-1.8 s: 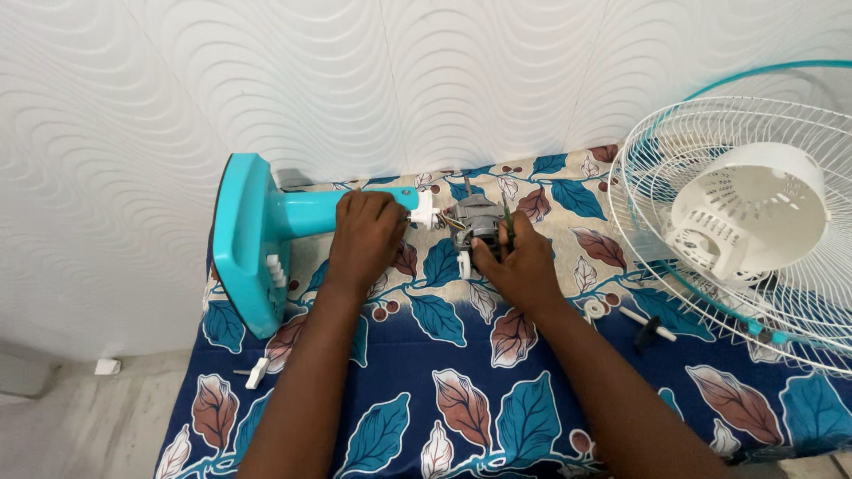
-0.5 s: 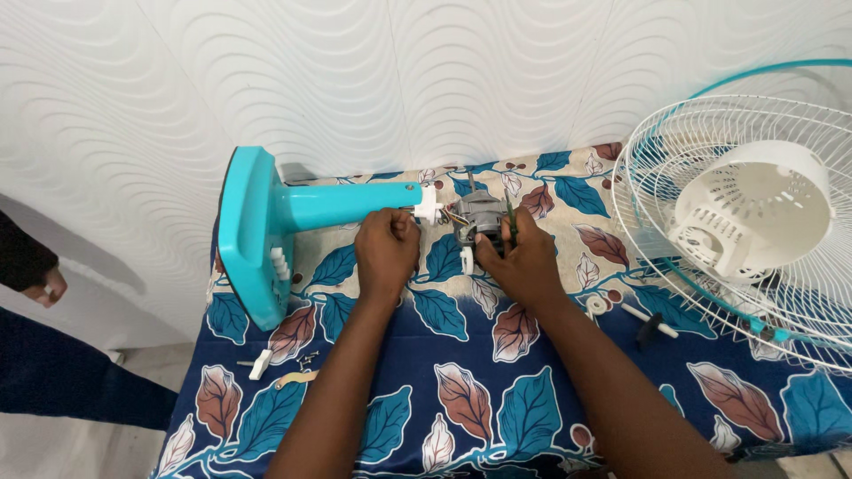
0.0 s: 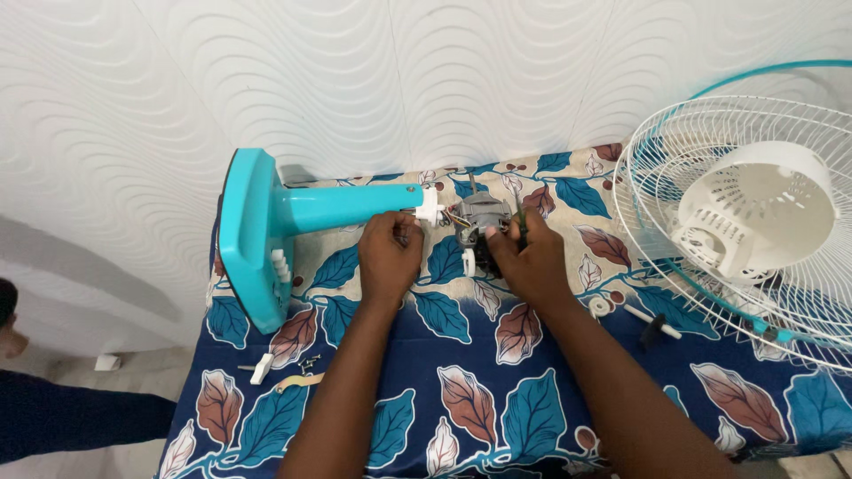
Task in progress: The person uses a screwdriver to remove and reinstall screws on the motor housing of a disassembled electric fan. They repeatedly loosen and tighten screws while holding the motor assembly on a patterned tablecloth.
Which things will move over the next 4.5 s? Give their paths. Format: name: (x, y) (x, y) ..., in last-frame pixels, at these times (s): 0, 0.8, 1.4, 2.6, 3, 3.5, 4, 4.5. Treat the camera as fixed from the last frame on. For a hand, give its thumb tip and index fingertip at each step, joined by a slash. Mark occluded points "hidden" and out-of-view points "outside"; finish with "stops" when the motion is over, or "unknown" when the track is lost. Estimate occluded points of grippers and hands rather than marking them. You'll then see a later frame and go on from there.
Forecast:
teal fan stand: (289, 217) (273, 220) (267, 216) (288, 207) stops
grey fan motor with black gearbox: (483, 221) (482, 222) (493, 215) (480, 205) stops
green screwdriver: (520, 218) (539, 206) (538, 207) (517, 209) (521, 206) (523, 204) (526, 217) (526, 219)
left hand: (417, 224)/(411, 223) (414, 193)/(414, 195) (424, 191)/(426, 188) (416, 204)/(426, 207) (420, 210)/(426, 232) (487, 240)/(489, 246) (490, 247)/(477, 248) (491, 242)/(482, 247)
right hand: (490, 230)/(515, 238) (485, 234)/(521, 207) (472, 247)/(515, 191) (495, 240)/(508, 192) (496, 236)/(510, 190) (501, 225)/(523, 212) (508, 233)/(528, 236) (504, 231)/(528, 240)

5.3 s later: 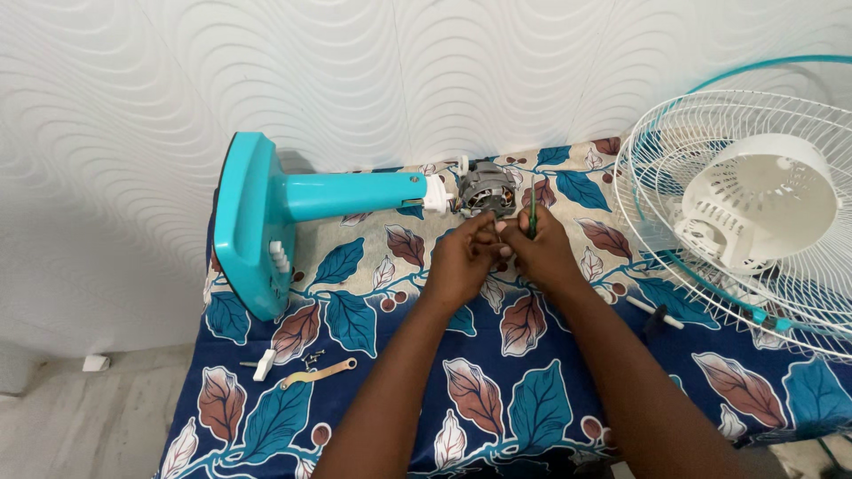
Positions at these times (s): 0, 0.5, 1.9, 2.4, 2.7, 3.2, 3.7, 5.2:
grey fan motor with black gearbox: (486, 190) (487, 185) (487, 179) (487, 179) (488, 179) (493, 174) (497, 180) (499, 180)
green screwdriver: (532, 212) (537, 207) (523, 201) (524, 204) (521, 209) (523, 210) (521, 230) (529, 218)
left hand: (505, 251)/(500, 215) (480, 231)/(459, 219) (510, 231)/(503, 239) (518, 240)/(504, 238) (519, 247)/(508, 240) (511, 250)/(505, 231) (488, 230)/(490, 213) (480, 214)/(488, 200)
right hand: (500, 227)/(520, 230) (501, 224)/(522, 214) (520, 212)/(510, 215) (514, 209)/(513, 217) (510, 212)/(508, 218) (511, 210)/(510, 228) (495, 228)/(521, 253) (494, 221)/(522, 164)

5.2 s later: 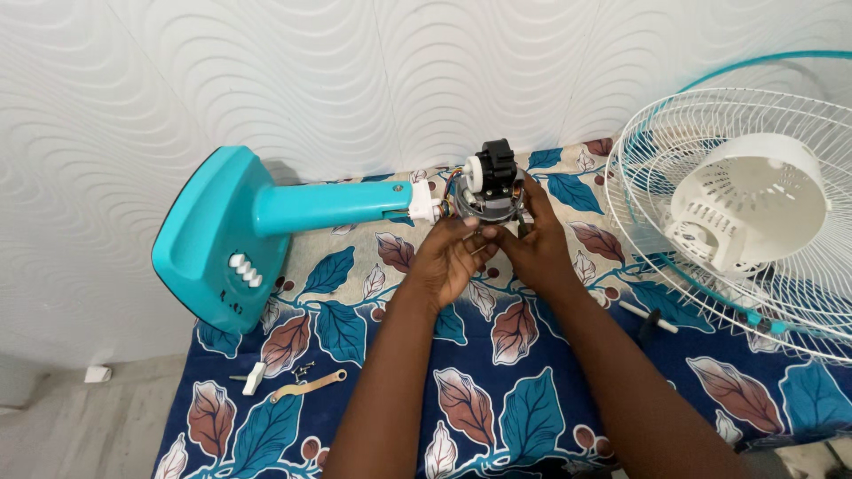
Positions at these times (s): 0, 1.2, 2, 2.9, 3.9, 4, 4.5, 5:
grey fan motor with black gearbox: (489, 186) (471, 189) stops
green screwdriver: (520, 224) (526, 224) (536, 221) (527, 216) (518, 214) (519, 215) (513, 209) (509, 208)
left hand: (470, 221)/(479, 206) (469, 203)/(447, 187) (466, 202)/(440, 189) (467, 203)/(446, 189) (472, 205)/(457, 189) stops
right hand: (485, 228)/(511, 170) (523, 235)/(511, 219) (533, 225)/(541, 222) (522, 221)/(526, 209) (525, 212)/(529, 243) (524, 210)/(529, 239) (517, 212)/(541, 219) (516, 222)/(530, 212)

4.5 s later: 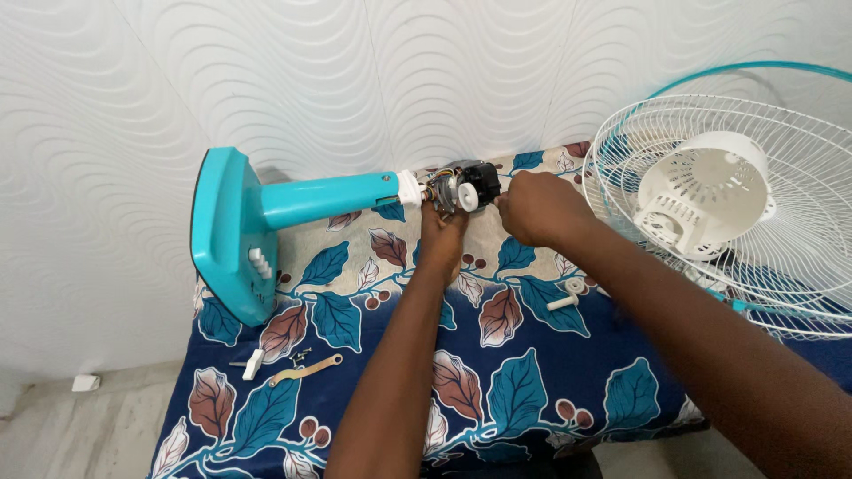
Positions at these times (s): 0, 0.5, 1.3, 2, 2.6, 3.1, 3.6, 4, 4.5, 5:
right hand: (502, 204)/(524, 212) (500, 213)/(513, 204) (501, 216)/(507, 231) (498, 219)/(511, 218) (502, 217)/(517, 215) (503, 215)/(516, 215) (505, 217)/(517, 216) (503, 217)/(513, 215) (501, 224)/(507, 218) (504, 216)/(515, 214)

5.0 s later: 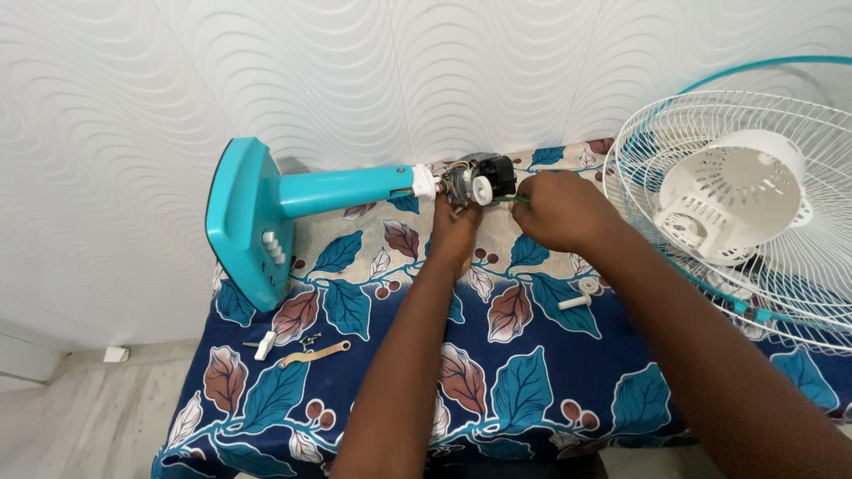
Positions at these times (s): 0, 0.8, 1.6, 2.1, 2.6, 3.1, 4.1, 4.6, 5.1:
green screwdriver: (516, 200) hidden (516, 221) (530, 224) (530, 224) (534, 220) (526, 235) stops
left hand: (481, 197)/(462, 183) (480, 197)/(467, 185) (484, 201)/(464, 181) (483, 204)/(462, 183) (481, 207)/(455, 195) (483, 209)/(446, 186) stops
right hand: (516, 211)/(528, 209) (515, 206)/(521, 212) (510, 229)/(515, 215) (520, 229)/(530, 226) (521, 229)/(532, 226) (525, 224)/(535, 223) (520, 241)/(529, 235) stops

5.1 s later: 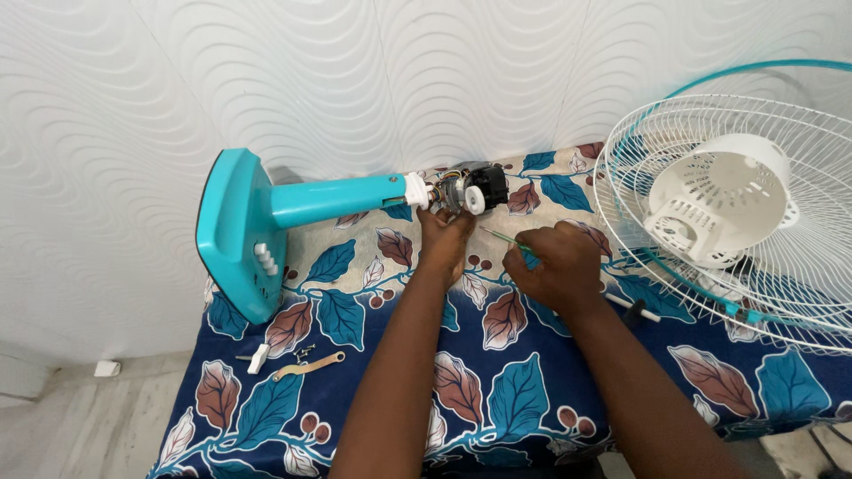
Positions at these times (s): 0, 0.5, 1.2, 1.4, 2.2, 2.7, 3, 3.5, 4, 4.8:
grey fan motor with black gearbox: (469, 190) (470, 190) (470, 190) (469, 192) (482, 201) (484, 199) (487, 204) (488, 192) (483, 202) (489, 201)
green screwdriver: (515, 242) (518, 245) (521, 241) (517, 241) (521, 222) (512, 224) (514, 225) (500, 242) (441, 223) (461, 248)
left hand: (472, 214)/(434, 192) (472, 217)/(432, 192) (472, 216)/(434, 192) (473, 216)/(435, 192) (461, 201)/(444, 191) (472, 199)/(444, 189) (469, 207)/(446, 215) (491, 220)/(490, 242) (443, 223)/(446, 229) (455, 262)/(464, 240)
right hand: (511, 248)/(518, 241) (509, 245)/(517, 241) (510, 239)/(516, 233) (512, 245)/(520, 241) (515, 227)/(524, 226) (507, 232)/(515, 222) (507, 233)/(520, 222) (494, 250)/(499, 235) (477, 251)/(492, 203) (491, 246)/(499, 200)

